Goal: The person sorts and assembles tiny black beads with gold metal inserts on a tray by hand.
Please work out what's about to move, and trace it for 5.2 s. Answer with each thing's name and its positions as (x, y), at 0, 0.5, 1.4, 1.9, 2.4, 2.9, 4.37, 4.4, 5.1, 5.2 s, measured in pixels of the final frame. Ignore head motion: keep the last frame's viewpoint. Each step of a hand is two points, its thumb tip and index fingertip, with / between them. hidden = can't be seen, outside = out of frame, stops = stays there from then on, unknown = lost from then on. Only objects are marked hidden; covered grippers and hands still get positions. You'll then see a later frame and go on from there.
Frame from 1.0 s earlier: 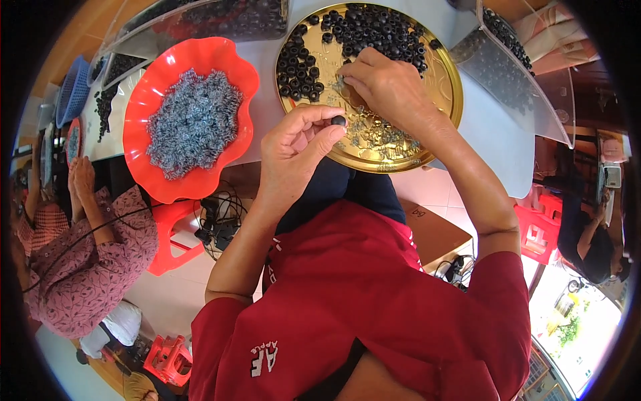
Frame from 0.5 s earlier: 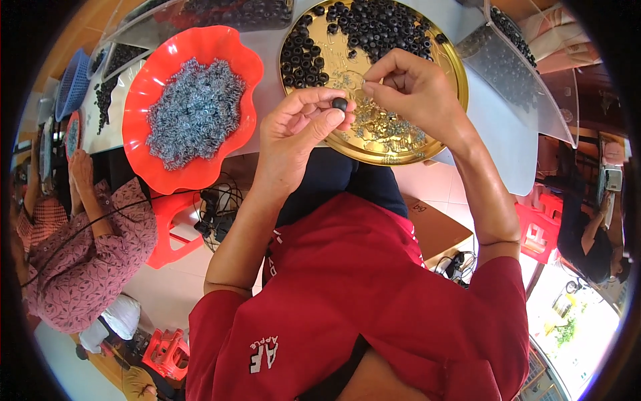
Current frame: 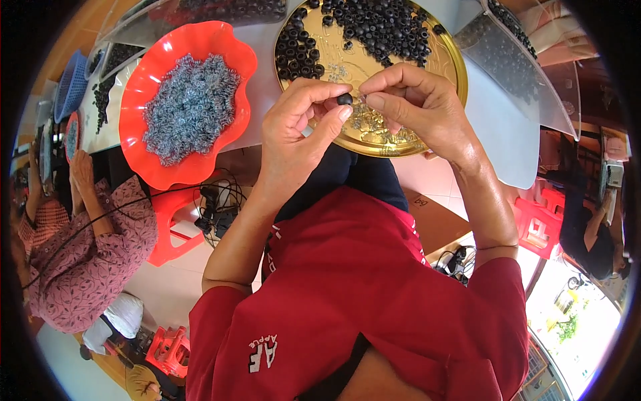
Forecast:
hollow black bead: (345, 99) (341, 91) (354, 112) (349, 116) (340, 106) (343, 109) (354, 102) stops
tiny metal spring insert: (361, 96) (360, 94) (353, 108) (350, 115) (341, 105) (344, 109) hidden hidden hidden hidden
left hand: (344, 112)/(347, 88) (340, 101)/(343, 80) (352, 121)/(353, 102) (347, 126)/(349, 105) (338, 116)/(341, 97) (341, 120)/(343, 101) (351, 112)/(353, 94) (351, 111)/(353, 94) (354, 115)/(354, 92) (352, 117)/(353, 94)
right hand: (373, 101)/(363, 91) (373, 99)/(363, 88) (366, 115)/(364, 105) (354, 98)/(352, 91) (364, 55)/(357, 46) (374, 51)/(368, 41) (374, 104)/(365, 95) (373, 104)/(365, 96) (367, 111)/(368, 96) (373, 107)/(373, 93)

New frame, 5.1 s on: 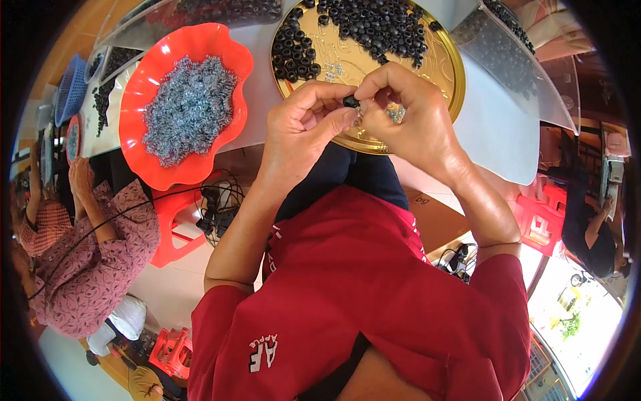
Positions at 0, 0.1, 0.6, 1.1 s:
hollow black bead: (350, 101) (350, 102) (350, 101) (363, 133)
small black plastic plug: (357, 103) (363, 99) (356, 102) (374, 132)
left hand: (352, 113)/(352, 90) (350, 115)/(351, 92) (354, 110)/(354, 92) (366, 140)/(370, 119)
right hand: (365, 108)/(365, 93) (370, 105)/(370, 90) (362, 106)/(366, 88) (384, 128)/(351, 124)

